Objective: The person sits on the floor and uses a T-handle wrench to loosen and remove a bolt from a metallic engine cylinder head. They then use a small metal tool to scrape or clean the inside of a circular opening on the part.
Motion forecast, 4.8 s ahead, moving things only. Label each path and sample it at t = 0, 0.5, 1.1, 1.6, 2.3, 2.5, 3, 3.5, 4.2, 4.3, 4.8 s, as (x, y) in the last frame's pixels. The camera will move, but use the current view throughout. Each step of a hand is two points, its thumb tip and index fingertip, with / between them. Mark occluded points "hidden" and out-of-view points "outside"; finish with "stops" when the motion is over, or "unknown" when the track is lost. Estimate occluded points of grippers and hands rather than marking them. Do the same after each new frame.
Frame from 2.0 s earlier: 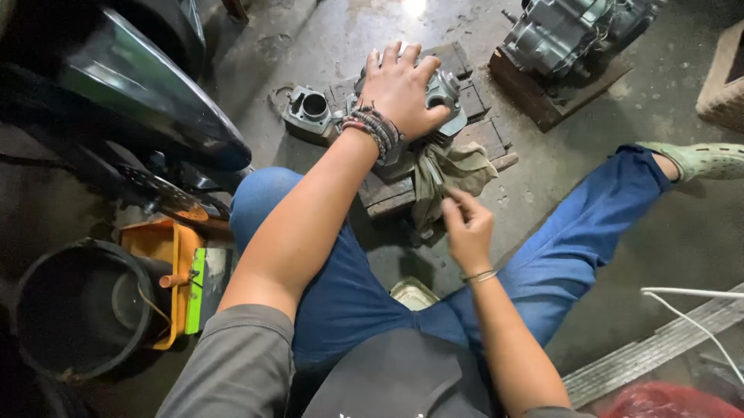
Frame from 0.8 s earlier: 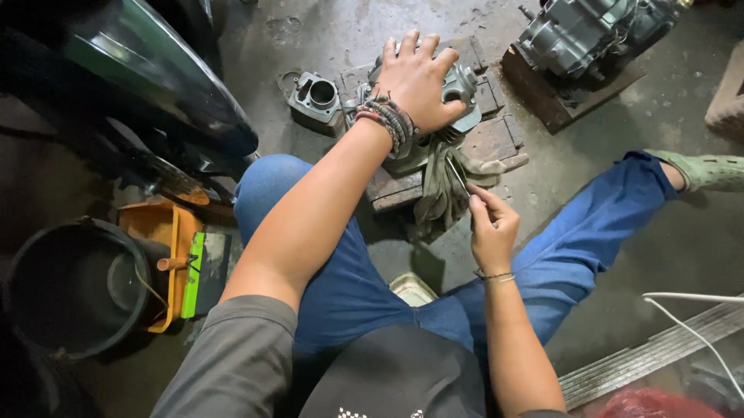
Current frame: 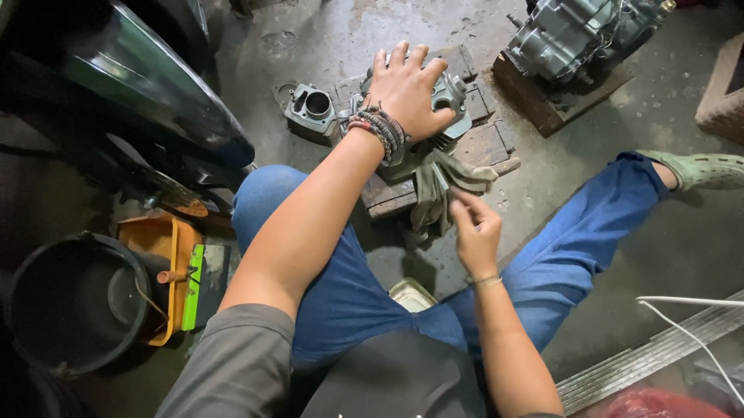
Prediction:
olive-grey cloth rag: (442, 186) (442, 186) (442, 186) (442, 186) (464, 184) (464, 166) (441, 120) (424, 111) (442, 140) (446, 134) (449, 137)
T-handle metal tool: (444, 183) (449, 180) (430, 199) (454, 191) (513, 189) (518, 190) (454, 170) (458, 190) (451, 185) (444, 184) (437, 187)
left hand: (446, 111)/(438, 62) (446, 114)/(440, 62) (446, 115)/(440, 65) (454, 108)/(452, 46) (477, 146)/(470, 139) (462, 106)/(456, 108) (420, 15)/(417, 5) outside (429, 134)/(417, 49) (435, 130)/(422, 45) (437, 125)/(425, 35)
right hand: (456, 208)/(453, 191) (463, 204)/(458, 192) (442, 226)/(437, 211) (470, 216)/(463, 201) (540, 214)/(521, 194) (541, 212)/(526, 194) (483, 210)/(472, 189) (473, 217)/(467, 199) (460, 198)/(455, 185) (447, 198)/(447, 181) (442, 208)/(440, 193)

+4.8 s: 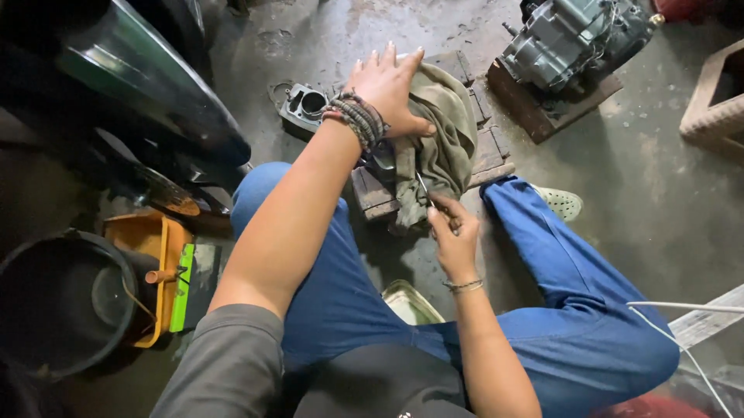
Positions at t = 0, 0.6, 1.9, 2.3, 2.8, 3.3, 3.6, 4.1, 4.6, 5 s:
olive-grey cloth rag: (439, 145) (432, 158) (432, 163) (410, 142) (478, 138) (478, 147) stops
T-handle metal tool: (427, 194) (441, 211) (421, 203) (440, 210) (505, 199) (464, 187) (475, 200) (479, 190) (458, 201) (484, 192)
silver engine cylinder head: (381, 157) (381, 157) (381, 157) (381, 157) (381, 157) (407, 121) (404, 120) (416, 116) (415, 121) (416, 124)
left hand: (429, 133)/(418, 46) (418, 114)/(417, 91) (425, 134)/(423, 126) (443, 166)/(445, 157) (445, 118)/(461, 83) (406, 139)/(409, 53) (398, 138)/(397, 55) (424, 125)/(410, 38) (414, 68)/(382, 53) (405, 150)/(423, 64)
right hand: (432, 215)/(429, 199) (448, 225)/(444, 212) (432, 222)/(427, 210) (446, 214)/(439, 204) (519, 202)/(515, 184) (468, 204)/(467, 195) (501, 222)/(488, 217) (509, 220)/(492, 210) (487, 221)/(465, 210) (489, 224)/(488, 211)

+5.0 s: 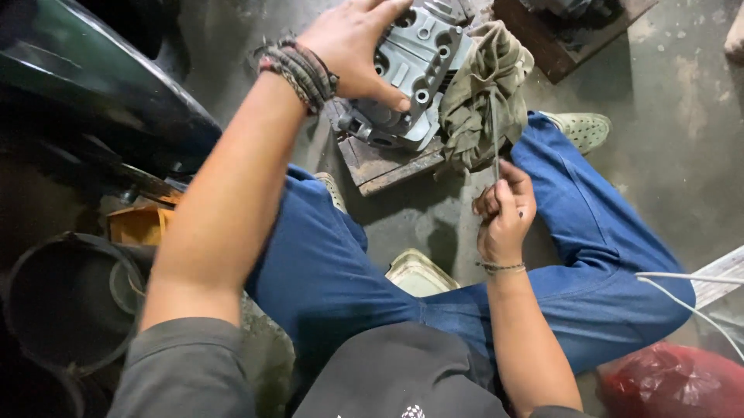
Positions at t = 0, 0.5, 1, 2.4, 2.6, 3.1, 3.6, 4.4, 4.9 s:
olive-grey cloth rag: (485, 95) (483, 74) (487, 84) (479, 135) stops
T-handle metal tool: (495, 145) (490, 97) (514, 148) (507, 69) (501, 71) (476, 68) (448, 65) (437, 55) (487, 77)
silver engine cylinder head: (407, 72) (411, 76) (409, 82) (403, 80) (405, 75) (408, 73) (388, 84) (391, 70) (388, 53)
left hand: (396, 106)/outside (397, 119)/(408, 4) (429, 117)/(393, 9) (388, 38)/outside (387, 34)/(368, 3) (381, 36)/(366, 14) (399, 147)/(427, 109) (401, 130)/(421, 96) (397, 132)/(412, 83)
right hand: (502, 182)/(501, 167) (474, 80)/(485, 69) (483, 120)/(479, 114) (400, 132)/(432, 120) (409, 129)/(426, 117) (426, 136)/(419, 117) (442, 82)/(431, 42) (450, 123)/(443, 66) (473, 122)/(475, 63)

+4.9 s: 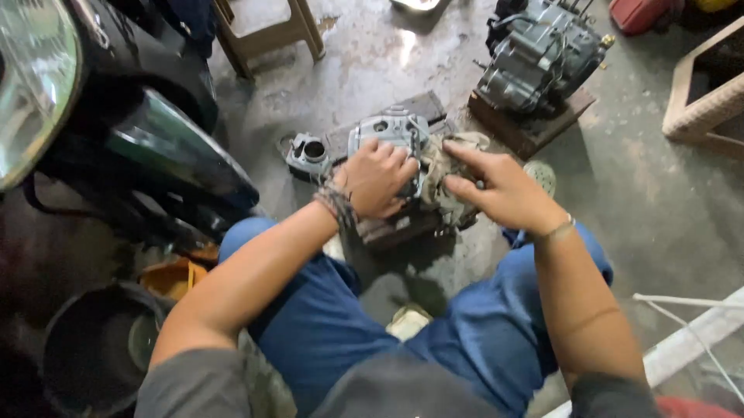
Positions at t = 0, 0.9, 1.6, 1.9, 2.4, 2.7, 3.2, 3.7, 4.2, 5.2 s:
T-handle metal tool: (453, 157) (448, 149) (445, 131) (434, 133) (456, 133) (483, 122) (489, 152) (456, 153) (461, 147) (473, 147)
silver engine cylinder head: (388, 145) (394, 155) (399, 161) (400, 158) (394, 159) (401, 156) (401, 158) (397, 156) stops
left hand: (396, 199)/(405, 164) (404, 201)/(399, 175) (398, 202)/(407, 183) (407, 201)/(406, 182) (400, 209)/(407, 176) (411, 205)/(398, 173) (405, 206)/(396, 178) (409, 202)/(395, 175) (413, 205)/(395, 177) (406, 204)/(399, 174)
right hand: (447, 184)/(445, 149) (453, 196)/(455, 156) (449, 174)/(452, 137) (437, 168)/(438, 137) (453, 177)/(452, 135) (483, 173)/(463, 121) (476, 143)/(466, 132) (457, 138)/(454, 161) (442, 166)/(442, 165) (450, 154)/(444, 154)

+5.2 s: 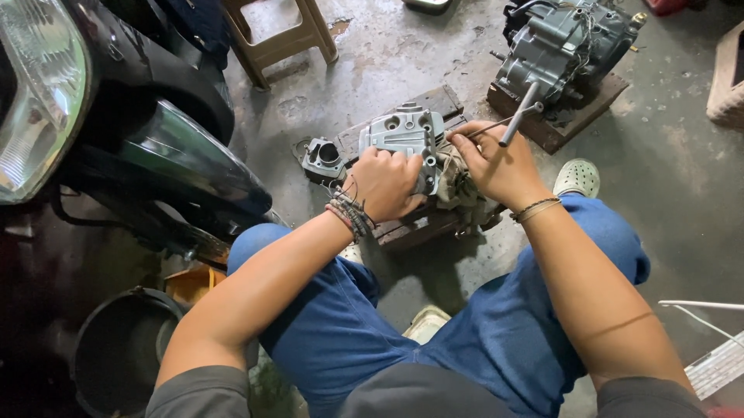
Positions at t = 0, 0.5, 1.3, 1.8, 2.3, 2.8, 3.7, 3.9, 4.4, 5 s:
T-handle metal tool: (482, 130) (479, 129) (558, 128) (569, 140) (561, 141) (560, 155) (535, 182) (532, 184) (533, 190) (532, 192)
silver engine cylinder head: (401, 144) (400, 143) (391, 130) stops
round metal cap: hidden hidden (397, 131) (413, 153) (417, 148) (411, 145) (416, 146) stops
left hand: (416, 195)/(406, 164) (422, 194)/(399, 172) (393, 140)/(401, 115) (395, 144)/(422, 127) (404, 152)/(424, 120) stops
right hand: (458, 139)/(452, 140) (456, 138)/(450, 139) (497, 111)/(476, 114) (506, 124)/(484, 131) (489, 128)/(476, 135) (461, 145)/(477, 146) (458, 151)/(450, 155) (458, 151)/(449, 155) (452, 155)/(446, 162) (454, 158)/(448, 166)

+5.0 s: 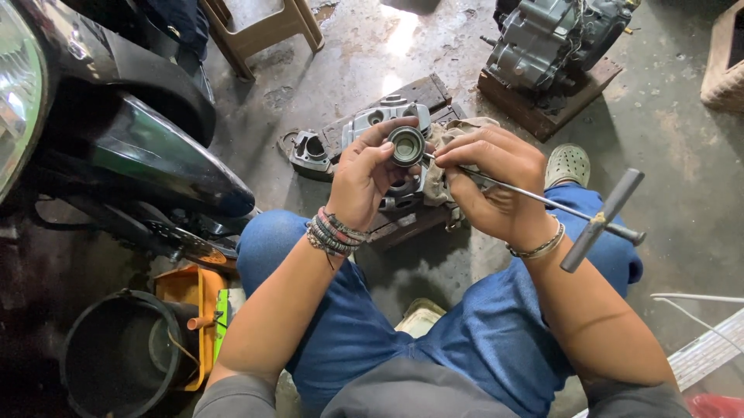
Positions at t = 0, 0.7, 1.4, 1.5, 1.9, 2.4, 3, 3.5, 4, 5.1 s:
T-handle metal tool: (528, 194) (521, 196) (521, 200) (520, 200) (529, 192) (534, 182) (531, 183) (539, 179) (542, 181) (533, 191)
right hand: (445, 157)/(439, 166) (446, 154)/(434, 161) (445, 156)/(433, 163) (444, 158)/(433, 164) (444, 160)/(437, 166) (450, 150)/(441, 153) (450, 151)/(439, 158) (451, 159)/(441, 153) (453, 151)/(441, 143) (450, 155)/(439, 150)

